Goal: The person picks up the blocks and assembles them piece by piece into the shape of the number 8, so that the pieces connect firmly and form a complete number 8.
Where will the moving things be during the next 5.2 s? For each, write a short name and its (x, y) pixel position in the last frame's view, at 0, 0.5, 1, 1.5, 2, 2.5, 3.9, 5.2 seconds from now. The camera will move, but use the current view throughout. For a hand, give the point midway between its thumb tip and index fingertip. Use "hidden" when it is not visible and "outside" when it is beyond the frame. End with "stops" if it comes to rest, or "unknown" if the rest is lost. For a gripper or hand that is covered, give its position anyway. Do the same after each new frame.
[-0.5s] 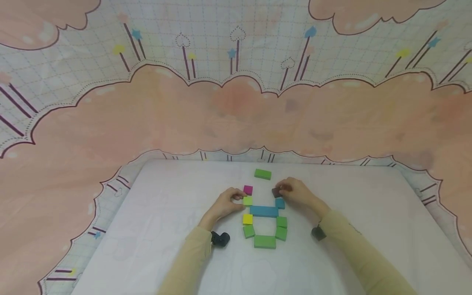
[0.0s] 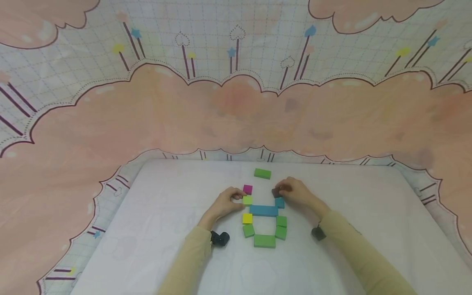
left hand: (240, 200) (240, 200) (240, 200) (239, 197) (237, 192) (238, 187) (243, 189) (243, 188)

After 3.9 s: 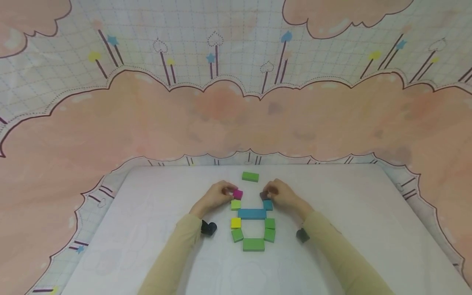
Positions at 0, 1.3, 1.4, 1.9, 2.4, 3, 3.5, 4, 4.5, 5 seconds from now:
right hand: (261, 194) (261, 194) (261, 194) (261, 193) (262, 188) (255, 177) (248, 174) (244, 176) stops

